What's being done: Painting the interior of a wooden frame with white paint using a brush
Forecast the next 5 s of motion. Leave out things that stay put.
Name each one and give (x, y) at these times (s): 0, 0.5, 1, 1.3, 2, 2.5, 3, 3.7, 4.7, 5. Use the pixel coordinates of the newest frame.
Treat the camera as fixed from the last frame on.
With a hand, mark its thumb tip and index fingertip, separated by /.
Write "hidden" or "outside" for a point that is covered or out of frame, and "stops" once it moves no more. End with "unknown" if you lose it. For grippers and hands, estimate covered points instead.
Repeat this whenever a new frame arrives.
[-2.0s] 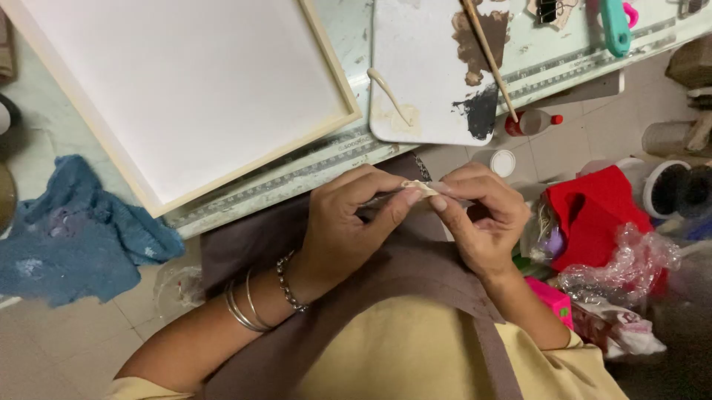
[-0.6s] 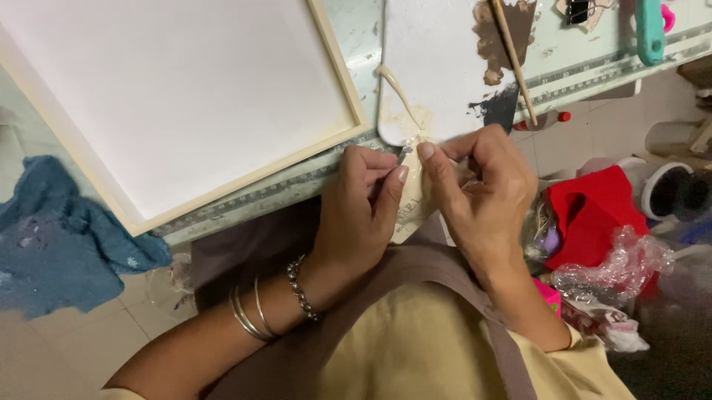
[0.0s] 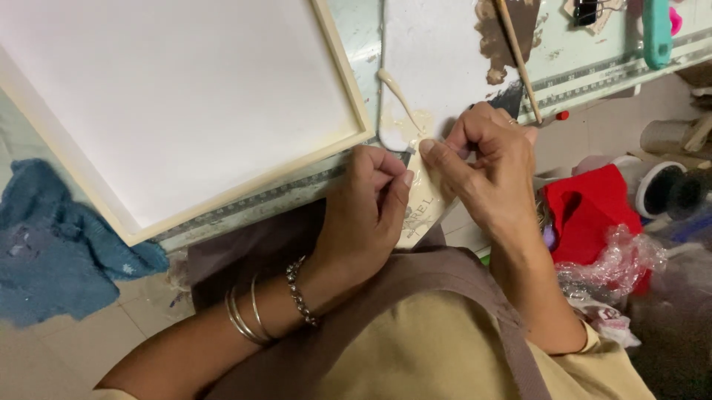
small cream paint pouch: (423, 198) (425, 203) (426, 204) (425, 210) (499, 188) hidden hidden hidden hidden hidden
long wooden paintbrush: (514, 44) (514, 44) (514, 44) (514, 44) (514, 44) (514, 44) (514, 44) hidden (581, 59) (569, 47)
white paint palette: (456, 61) (456, 61) (456, 61) (456, 61) (456, 61) (456, 61) (456, 61) (473, 35) (484, 26) (484, 26)
left hand: (405, 174)/(397, 168) (408, 174)/(394, 173) (409, 176)/(396, 173) (405, 178)/(393, 174) (433, 252)/(411, 216) (224, 316)/(187, 313) (67, 270)/(66, 255) (422, 203)/(425, 166) (428, 189)/(433, 145) (422, 188)/(435, 163)
right hand: (422, 144)/(450, 162) (421, 148)/(452, 169) (422, 146)/(454, 174) (428, 149)/(457, 172) (575, 172)/(572, 167) unknown

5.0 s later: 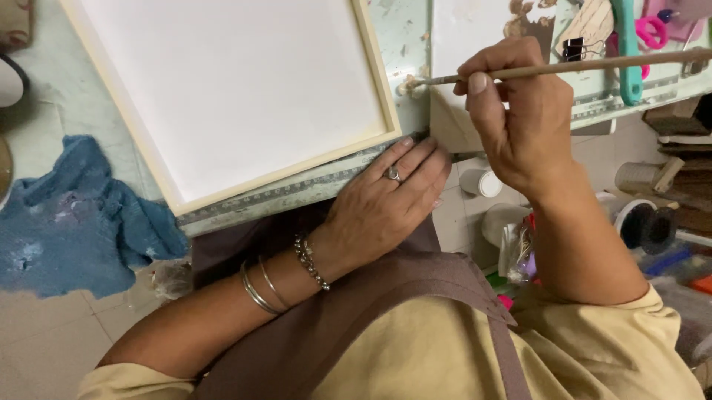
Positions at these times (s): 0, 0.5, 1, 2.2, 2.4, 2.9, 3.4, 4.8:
long wooden paintbrush: (567, 68) (577, 60) (450, 126) (466, 251) (412, 306) (416, 337) (426, 305) (460, 304)
square wooden frame with white interior: (225, 67) (225, 67) (231, 65) (254, 103) (269, 119) (255, 117) (244, 123) (296, 116)
left hand: (436, 186)/(449, 163) (164, 164)/(62, 115) (162, 111)/(95, 60) (236, 205)/(196, 193) (217, 222)/(196, 198) (247, 206)/(196, 175) (246, 202)/(189, 172) (231, 205)/(236, 205)
right hand: (475, 75)/(470, 72) (556, 59)/(540, 58) (395, 125)/(434, 64) (373, 217)/(374, 206) (314, 272)/(315, 262) (332, 310)/(326, 311) (330, 294)/(325, 296) (375, 251)/(376, 263)

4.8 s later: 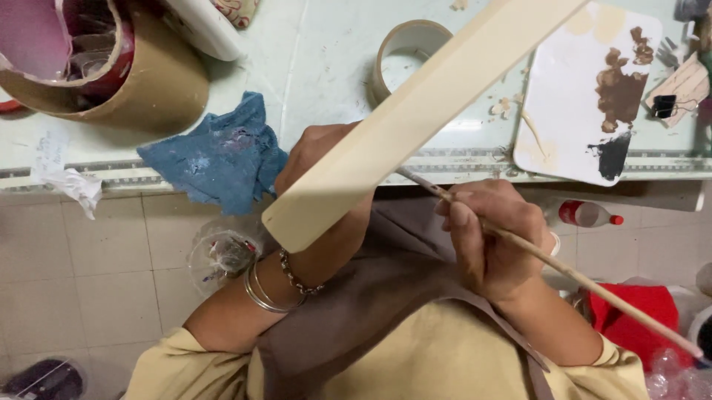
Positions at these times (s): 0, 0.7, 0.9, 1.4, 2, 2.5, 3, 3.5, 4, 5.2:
long wooden paintbrush: (536, 254) (531, 252) (550, 238) (518, 266) (528, 218) (534, 217) (538, 234) (539, 239) (577, 239) outside
square wooden frame with white interior: (428, 94) (433, 94) (428, 94) (412, 91) (425, 99) (426, 97) (434, 97) (435, 94) (414, 86) (340, 61)
left hand: (358, 153)/(364, 153) (385, 151)/(355, 133) (382, 149)/(351, 133) (376, 148)/(346, 129) (384, 154)/(357, 126) (385, 153)/(361, 121) (387, 152)/(358, 129) (387, 147)/(362, 135) (379, 151)/(347, 108) (349, 139)/(305, 113)
right hand: (473, 197)/(473, 205) (467, 197)/(465, 189) (472, 202)/(473, 192) (440, 228)/(433, 219) (448, 195)/(437, 208) (456, 192)/(445, 210) (460, 206)/(454, 216) (462, 202)/(456, 217) (538, 194)/(516, 199) outside

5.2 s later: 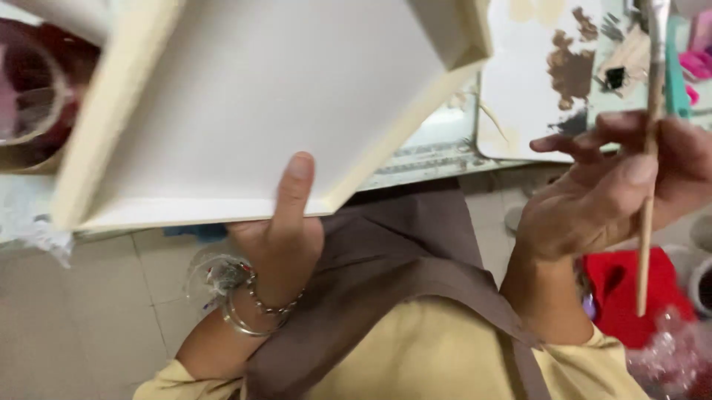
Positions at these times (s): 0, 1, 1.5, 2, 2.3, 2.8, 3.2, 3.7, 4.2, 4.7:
long wooden paintbrush: (652, 139) (658, 139) (613, 198) (468, 277) (562, 203) (581, 194) (452, 277) (497, 201) (584, 145) (578, 91)
square wooden frame with white interior: (284, 83) (278, 73) (303, 77) (358, 90) (363, 94) (363, 96) (344, 100) (341, 99) (238, 69) (238, 72)
left hand: (303, 157)/(259, 137) (299, 154)/(243, 129) (322, 153)/(284, 139) (349, 162)/(317, 128) (350, 163)/(309, 125) (349, 161)/(310, 127) (342, 160)/(313, 129) (342, 159)/(305, 132) (291, 165)/(270, 145) (270, 148)/(221, 121)
right hand: (645, 156)/(668, 122) (606, 129)/(585, 132) (611, 195)/(599, 186) (406, 227)/(420, 249) (504, 159)/(501, 153) (526, 136)/(519, 161) (409, 233)/(408, 225) (437, 191)/(432, 190) (585, 134)/(566, 140) (522, 89)/(518, 94)

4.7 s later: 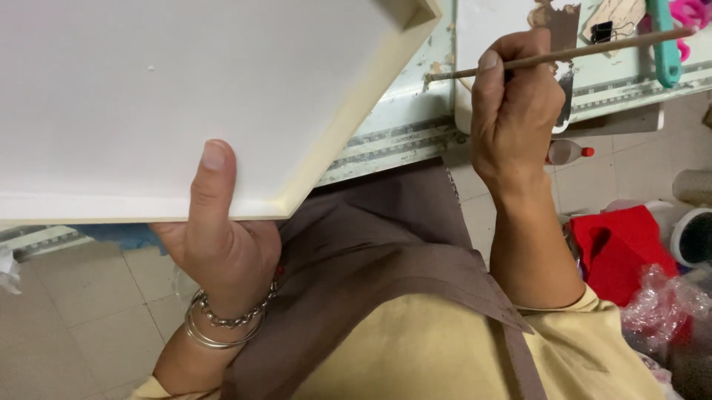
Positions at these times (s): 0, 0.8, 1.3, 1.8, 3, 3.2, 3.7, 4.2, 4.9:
long wooden paintbrush: (562, 56) (616, 91) (508, 145) hidden (440, 267) (439, 252) (447, 260) (453, 271) (651, 132)
square wooden frame with white interior: (156, 61) (209, 57) (316, 54) (332, 90) (283, 94) (283, 93) (291, 105) (295, 102) (220, 98)
left hand: (212, 150)/(148, 123) (272, 158)/(229, 142) (273, 169)/(217, 126) (303, 163)/(280, 137) (283, 166)/(261, 148) (285, 169)/(261, 146) (289, 176)/(261, 133) (300, 174)/(277, 137) (269, 172)/(243, 173)
right hand: (499, 57)/(496, 62) (600, 70)/(591, 40) (466, 115)/(466, 69) (585, 90)/(550, 42) (359, 239)/(365, 225) (368, 241)/(381, 240) (381, 244)/(398, 228) (396, 244)/(409, 235) (637, 126)/(630, 123)

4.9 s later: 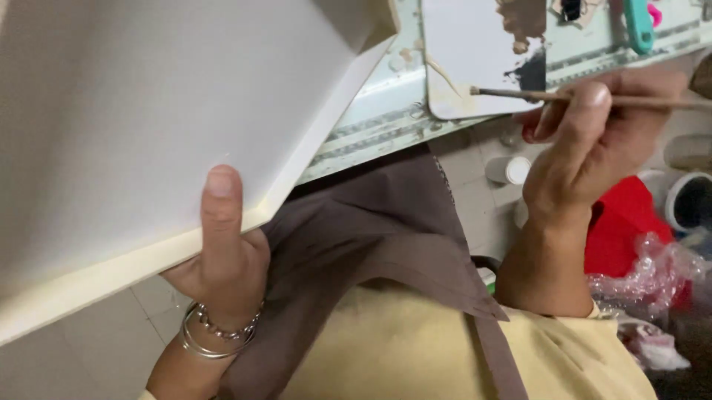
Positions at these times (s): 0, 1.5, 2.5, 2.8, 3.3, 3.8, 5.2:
long wooden paintbrush: (606, 100) (420, 264) (425, 279) (477, 221) (564, 113) (578, 75) (471, 243)
square wooden frame with white interior: (167, 106) (296, 108) (295, 133) (294, 125) (246, 124) (246, 116) (329, 118)
left hand: (230, 177)/(202, 181) (269, 183)/(254, 150) (262, 176)/(225, 213) (267, 174)/(233, 211) (261, 166)/(218, 154) (261, 163)/(224, 157) (280, 180)/(294, 150)
right hand: (592, 95)/(587, 93) (339, 232)/(343, 230) (360, 231)/(366, 234) (404, 182)/(417, 184) (568, 104)/(562, 101) (533, 67)/(523, 66) (387, 202)/(389, 210)

